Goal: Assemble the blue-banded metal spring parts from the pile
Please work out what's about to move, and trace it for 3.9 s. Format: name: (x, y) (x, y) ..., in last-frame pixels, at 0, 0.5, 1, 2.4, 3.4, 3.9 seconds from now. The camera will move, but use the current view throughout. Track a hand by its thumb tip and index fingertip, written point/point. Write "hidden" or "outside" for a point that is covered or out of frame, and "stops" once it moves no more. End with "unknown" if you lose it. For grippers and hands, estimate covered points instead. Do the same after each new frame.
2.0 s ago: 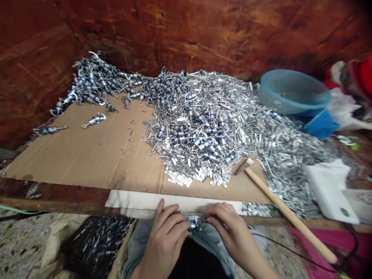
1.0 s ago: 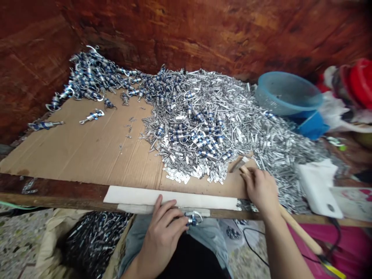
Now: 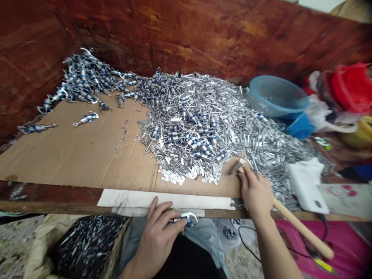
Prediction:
wooden-handled hammer: (280, 207) (273, 198) stops
left hand: (179, 223)/(188, 222) (174, 221)/(185, 219) (175, 221)/(185, 219) (181, 220)/(183, 223) (185, 224)/(186, 215) (182, 228)/(189, 225)
right hand: (241, 174)/(241, 169) (208, 179)/(206, 183) (209, 179)/(206, 179) (195, 221)/(191, 220) (202, 187)/(200, 192) (187, 207)/(188, 211)

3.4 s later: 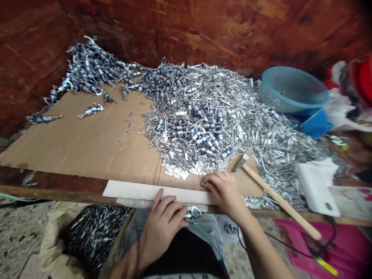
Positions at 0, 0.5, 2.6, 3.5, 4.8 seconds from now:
blue-banded metal spring hook: hidden hidden hidden (207, 147) (190, 211)
left hand: (187, 219)/(189, 209) (184, 222)/(191, 220) (130, 231)/(136, 222) (187, 230)/(192, 231) (186, 215)/(193, 206)
right hand: (206, 183)/(204, 187) (189, 202)/(190, 206) (222, 150)/(218, 147) (209, 142)/(206, 143) (197, 215)/(196, 219)

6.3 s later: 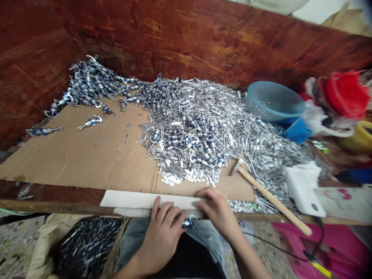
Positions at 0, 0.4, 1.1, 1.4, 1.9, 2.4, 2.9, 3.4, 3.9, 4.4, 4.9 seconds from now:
wooden-handled hammer: (272, 198) (272, 198) (272, 199) (263, 237) (251, 252) (265, 200) stops
left hand: (184, 224)/(188, 215) (182, 222)/(188, 215) (184, 224)/(187, 224) (185, 224)/(187, 224) (185, 224)/(187, 225) (183, 223)/(189, 223) (181, 218)/(186, 211) (180, 213)/(183, 216) (185, 226)/(189, 221) (183, 222)/(190, 216) (183, 223)/(186, 223)
right hand: (197, 199)/(196, 198) (199, 191)/(197, 194) (238, 172)/(241, 170) (229, 197)/(224, 192) (206, 219)/(200, 216) (216, 175)/(214, 172) (193, 219)/(190, 220) (195, 216)/(192, 216) (193, 217)/(191, 222) (205, 178)/(204, 178) (192, 212)/(186, 212)

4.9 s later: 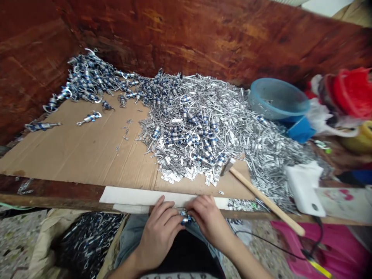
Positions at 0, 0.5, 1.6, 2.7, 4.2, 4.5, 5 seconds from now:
wooden-handled hammer: (264, 198) (264, 198) (251, 249) (269, 208) stops
left hand: (182, 220)/(185, 220) (182, 221)/(185, 221) (183, 221)/(185, 220) (181, 219)/(186, 213) (184, 221)/(189, 213) (183, 220)/(189, 213) (183, 222)/(186, 223)
right hand: (191, 210)/(185, 209) (193, 219)/(181, 216) (205, 225)/(196, 212) (207, 184)/(207, 187) (196, 202)/(194, 202) (200, 186)/(198, 189) (185, 206)/(188, 206)

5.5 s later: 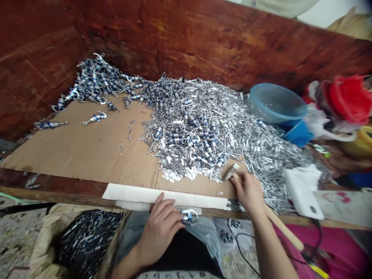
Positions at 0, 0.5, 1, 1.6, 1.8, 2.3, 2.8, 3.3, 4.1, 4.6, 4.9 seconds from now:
wooden-handled hammer: (266, 208) (245, 246) (276, 211) (267, 207) stops
blue-banded metal spring hook: (187, 217) (187, 219) (157, 241) hidden hidden hidden hidden hidden hidden hidden hidden
blue-banded metal spring hook: hidden hidden hidden (193, 169) (178, 196) (173, 208) (178, 215) (179, 211) (182, 214) (184, 212) (180, 211)
left hand: (183, 219)/(184, 220) (182, 220)/(184, 219) (150, 236)/(152, 240) (174, 217)/(176, 207) (172, 200)/(176, 188) (166, 203)/(171, 204) (175, 216)/(178, 213) (178, 215)/(182, 202) (181, 214)/(183, 216) (177, 208)/(178, 210) (178, 207)/(179, 210)
right hand: (232, 177)/(234, 177) (199, 218)/(192, 211) (242, 174)/(241, 167) (192, 172)/(191, 168) (182, 199)/(175, 197) (185, 197)/(180, 174) (189, 181)/(190, 182) (191, 216)/(178, 205) (194, 216)/(192, 202) (194, 208)/(191, 210) (195, 212)/(189, 212)

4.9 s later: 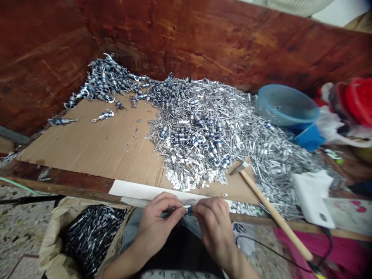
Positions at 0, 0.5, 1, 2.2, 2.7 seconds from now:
blue-banded metal spring hook: (185, 210) (184, 214) (190, 228) (188, 218) (188, 217)
left hand: (183, 206)/(184, 209) (183, 212)/(185, 215) (185, 220)/(186, 223) (185, 219)/(187, 217) (186, 219)/(187, 217)
right hand: (200, 212)/(194, 211) (194, 215)/(190, 211) (195, 219)/(192, 226) (192, 209)/(186, 209) (194, 210)/(193, 215)

